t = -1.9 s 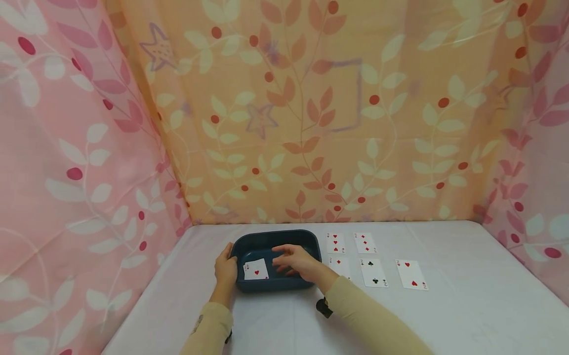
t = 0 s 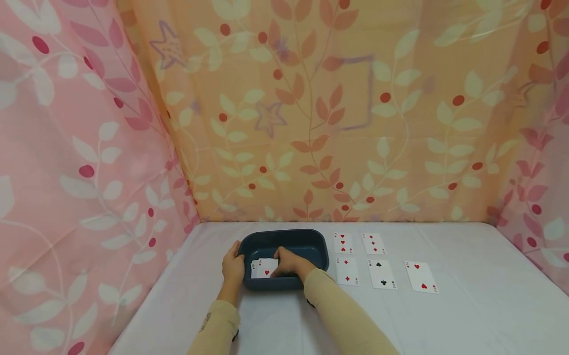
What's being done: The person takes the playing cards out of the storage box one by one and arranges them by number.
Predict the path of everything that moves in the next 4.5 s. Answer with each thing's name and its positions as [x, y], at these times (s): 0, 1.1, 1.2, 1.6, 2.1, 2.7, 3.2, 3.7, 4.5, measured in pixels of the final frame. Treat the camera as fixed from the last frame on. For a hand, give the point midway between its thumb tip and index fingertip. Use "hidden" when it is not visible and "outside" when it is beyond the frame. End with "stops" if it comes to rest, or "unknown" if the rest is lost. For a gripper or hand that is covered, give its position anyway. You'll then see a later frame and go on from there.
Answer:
ace of hearts playing card: [268, 268] [277, 255] [281, 253] [296, 253] [312, 256] [329, 262] [340, 272] [348, 281] [354, 301]
right hand: [271, 270] [284, 248] [288, 247] [303, 247] [320, 248] [337, 252] [347, 261] [354, 270] [359, 288]

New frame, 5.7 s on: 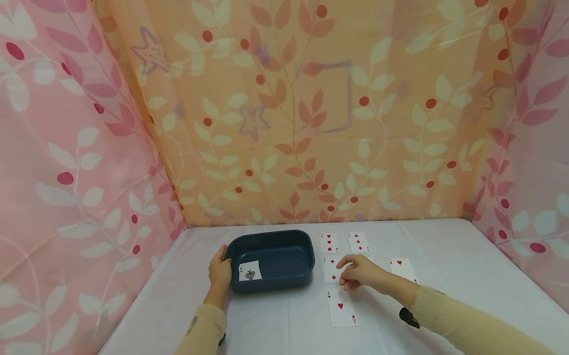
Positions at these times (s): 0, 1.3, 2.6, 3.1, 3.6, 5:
ace of spades playing card: [250, 272] [250, 272] hidden [253, 272] [248, 270] [276, 261]
right hand: [338, 275] [271, 255] unknown

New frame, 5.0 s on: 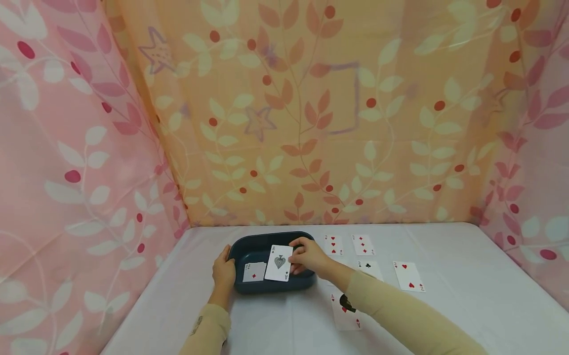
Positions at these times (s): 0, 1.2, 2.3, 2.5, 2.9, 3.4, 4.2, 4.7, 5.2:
ace of spades playing card: [279, 262] [316, 262] [346, 270] [352, 271] [362, 275] [376, 289] [383, 310] stops
right hand: [286, 254] [324, 253] [353, 260] [357, 262] [367, 266] [380, 278] [388, 298] [381, 288] [341, 263]

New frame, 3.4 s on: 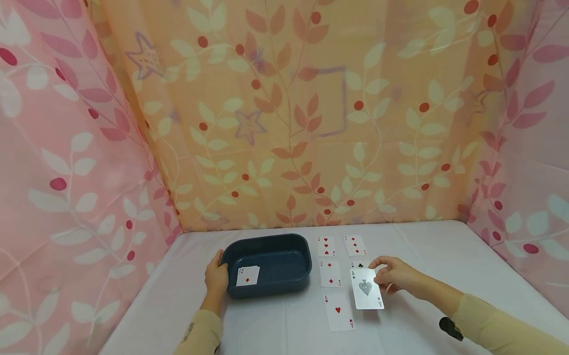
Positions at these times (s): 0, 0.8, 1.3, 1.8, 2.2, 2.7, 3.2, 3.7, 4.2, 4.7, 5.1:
ace of spades playing card: [366, 288] [374, 308] stops
right hand: [372, 278] [380, 297] [373, 287] [333, 264] [313, 257] [295, 253] [272, 260] [250, 272] unknown

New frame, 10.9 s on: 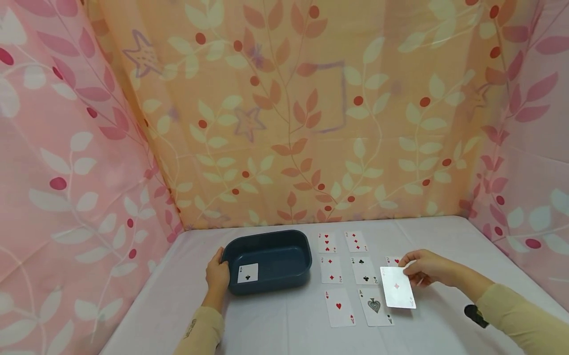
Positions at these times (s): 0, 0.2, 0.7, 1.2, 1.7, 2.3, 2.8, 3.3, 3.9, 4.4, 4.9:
ace of diamonds playing card: [397, 286] [401, 290] [410, 297] [413, 301] stops
right hand: [403, 274] [406, 277] [415, 283] [420, 287] [421, 290] [406, 275] [358, 257] [332, 252] [306, 249] [283, 253] [254, 270]

